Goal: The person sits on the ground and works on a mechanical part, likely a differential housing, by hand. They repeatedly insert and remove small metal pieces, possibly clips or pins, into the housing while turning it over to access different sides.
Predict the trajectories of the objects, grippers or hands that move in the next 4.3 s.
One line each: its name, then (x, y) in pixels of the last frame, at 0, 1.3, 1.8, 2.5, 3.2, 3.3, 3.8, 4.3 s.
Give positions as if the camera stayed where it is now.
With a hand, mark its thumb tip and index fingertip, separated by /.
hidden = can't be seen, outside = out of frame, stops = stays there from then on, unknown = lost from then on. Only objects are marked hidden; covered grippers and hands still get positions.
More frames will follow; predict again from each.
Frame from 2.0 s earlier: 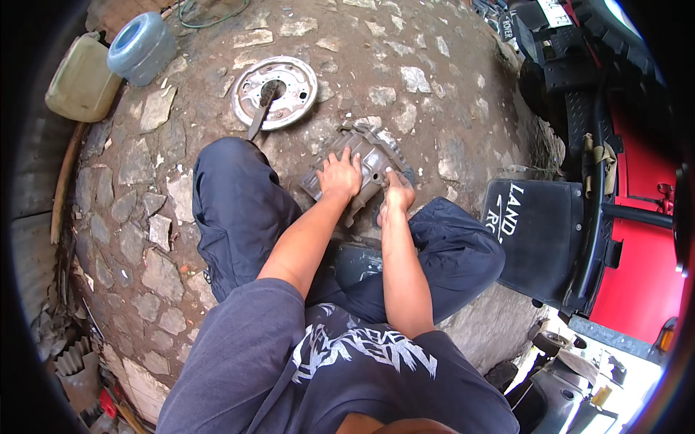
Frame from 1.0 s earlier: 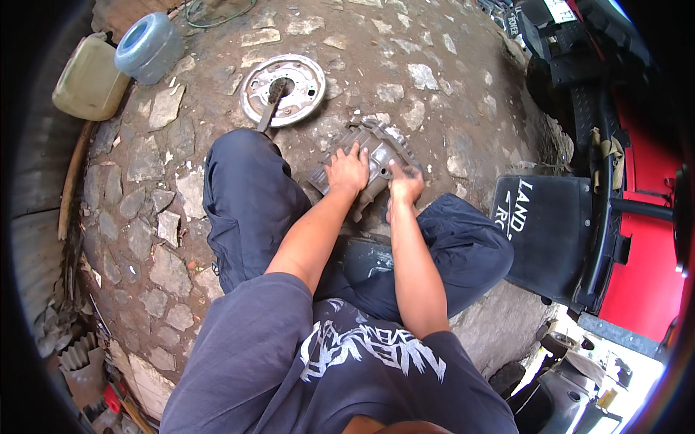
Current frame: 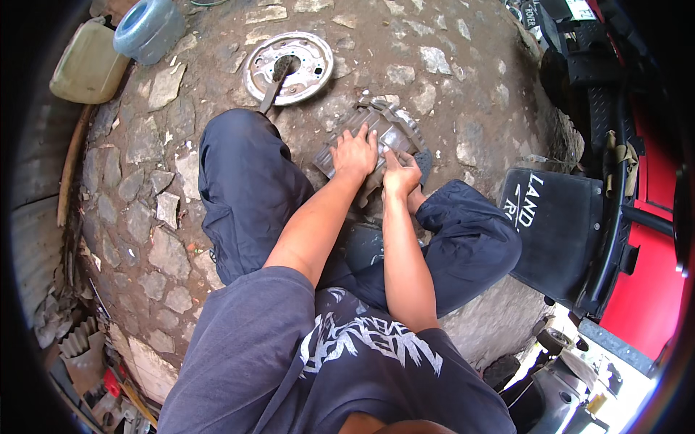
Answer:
small thin metal piece: hidden hidden hidden hidden (444, 112) (447, 100) (414, 71) (404, 82)
left hand: (374, 134)/(362, 125) (375, 134)/(364, 126) (375, 134)/(364, 125) (373, 133)/(361, 123) (405, 89)/(395, 79) (430, 83)/(419, 77) (405, 68)/(402, 65) (398, 90)/(397, 85)
right hand: (386, 155)/(390, 152) (388, 137)/(402, 140) (387, 139)/(401, 139) (384, 138)/(398, 139) (436, 120)/(445, 108) (443, 111)/(451, 99) (421, 83)/(426, 68) (405, 102)/(409, 85)

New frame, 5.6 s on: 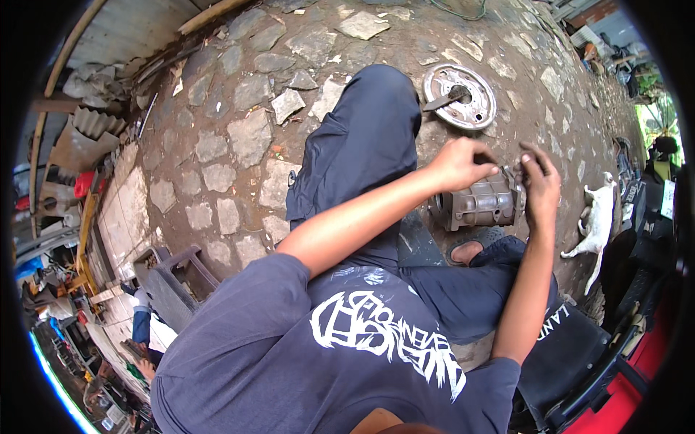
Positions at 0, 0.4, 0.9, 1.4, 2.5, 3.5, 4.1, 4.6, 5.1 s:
left hand: (494, 172)/(492, 160) (444, 205)/(443, 194) (445, 196)/(446, 190) (447, 191)/(440, 182) (448, 200)/(445, 200) (444, 198)/(443, 198) (443, 192)/(443, 194) (465, 217)/(446, 196) (450, 194)/(435, 194)
right hand: (523, 157)/(520, 147) (468, 199)/(474, 195) (463, 204)/(470, 200) (463, 199)/(470, 198) (456, 195)/(461, 197) (452, 196)/(456, 194) (454, 199)/(456, 197) (490, 229)/(492, 227) (486, 225)/(486, 223)

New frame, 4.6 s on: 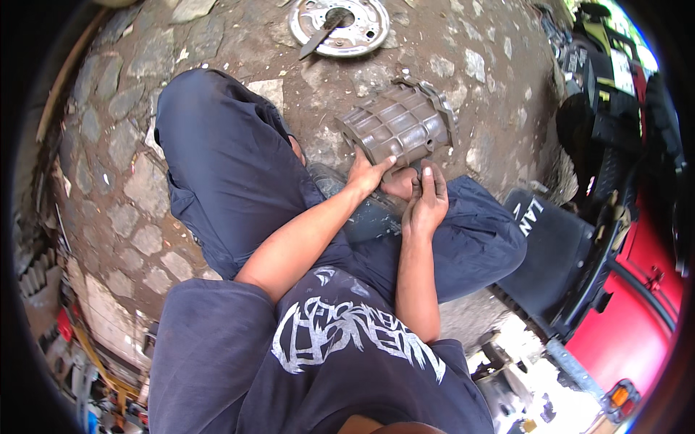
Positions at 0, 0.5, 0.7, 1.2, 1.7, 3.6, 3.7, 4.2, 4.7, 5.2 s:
ribbed metal gearbox housing: (396, 127) (395, 122) (373, 111) (362, 102) (379, 106) (360, 97) (361, 95) (350, 88) (302, 93) (291, 85)
left hand: (395, 157)/(365, 138) (368, 137)/(353, 141) (341, 106)/(326, 116) (327, 81)/(338, 89) (338, 84)/(332, 65) (408, 93)/(404, 71) (406, 91)/(403, 68) (375, 103)/(381, 80) (279, 92)/(249, 83) (245, 83)/(229, 93)
right hand: (428, 168)/(429, 161) (422, 160)/(421, 156) (428, 160)/(425, 156) (417, 147)/(415, 143) (417, 142)/(410, 134) (338, 135)/(318, 132) (338, 135)/(317, 132) (329, 140)/(309, 144) (357, 105)/(350, 117) (362, 74)/(360, 78)

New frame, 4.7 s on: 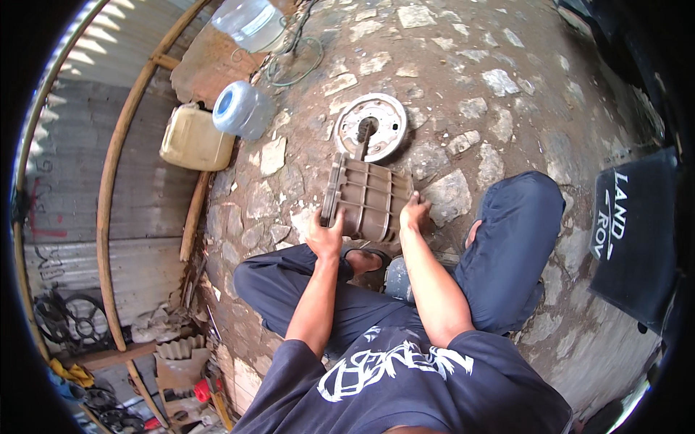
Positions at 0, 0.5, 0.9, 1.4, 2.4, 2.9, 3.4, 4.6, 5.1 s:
ribbed metal gearbox housing: (367, 200) (357, 197) (365, 195) (374, 201) (388, 204) (380, 180) (367, 191) (400, 216) (388, 222)
left hand: (344, 207)/(323, 207) (323, 207)/(318, 216) (318, 209)/(321, 213) (322, 211)/(334, 210) (329, 209)/(343, 221) (320, 182)/(335, 194) (323, 203)/(337, 202) (357, 211)/(356, 217) (405, 219)/(392, 205)
right hand: (418, 189)/(422, 201) (402, 164)/(408, 167) (419, 176)/(421, 177) (414, 180)/(418, 181) (440, 172)/(441, 181) (418, 152)/(426, 157) (426, 170)/(432, 175) (450, 184)/(450, 188) (437, 187)/(441, 177)

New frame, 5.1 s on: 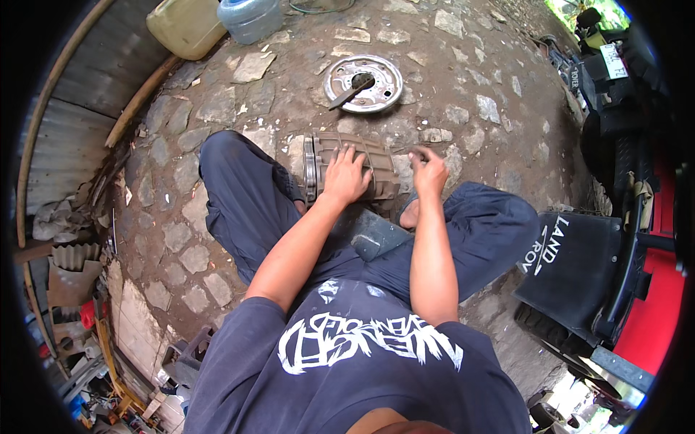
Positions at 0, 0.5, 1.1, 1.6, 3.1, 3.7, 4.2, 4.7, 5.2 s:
small thin metal piece: (414, 158) (397, 185) stops
right hand: (412, 155)/(417, 149) (395, 186)/(396, 183) (401, 185)/(399, 182) (400, 187)/(399, 184) (399, 186)/(399, 184) (401, 186)/(402, 185) (413, 182)/(413, 179) (412, 176)/(410, 172) (400, 185)/(401, 178)

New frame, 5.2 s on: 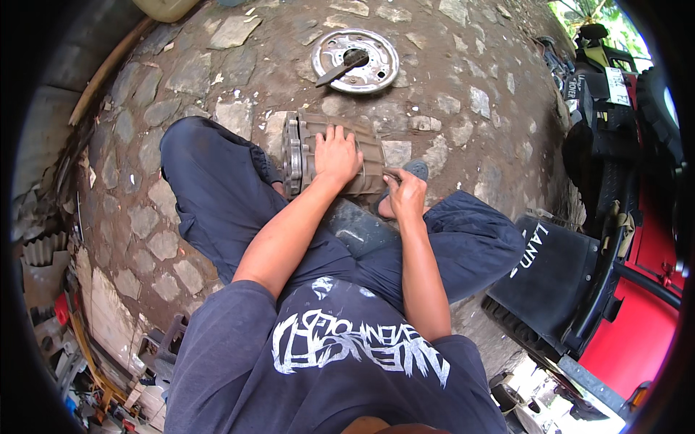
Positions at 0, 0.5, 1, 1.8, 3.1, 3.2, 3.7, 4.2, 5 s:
small thin metal piece: (389, 174) (390, 172) (396, 170) (395, 176) (394, 166) (390, 162) (390, 154) (386, 142) (387, 145)
right hand: (388, 178)/(390, 170) (387, 173)/(392, 168) (390, 175)/(399, 171) (387, 173)/(404, 183) (390, 163)/(396, 162) (386, 159)/(394, 160) (385, 156)/(396, 157) (381, 152)/(390, 145) (383, 150)/(391, 145)

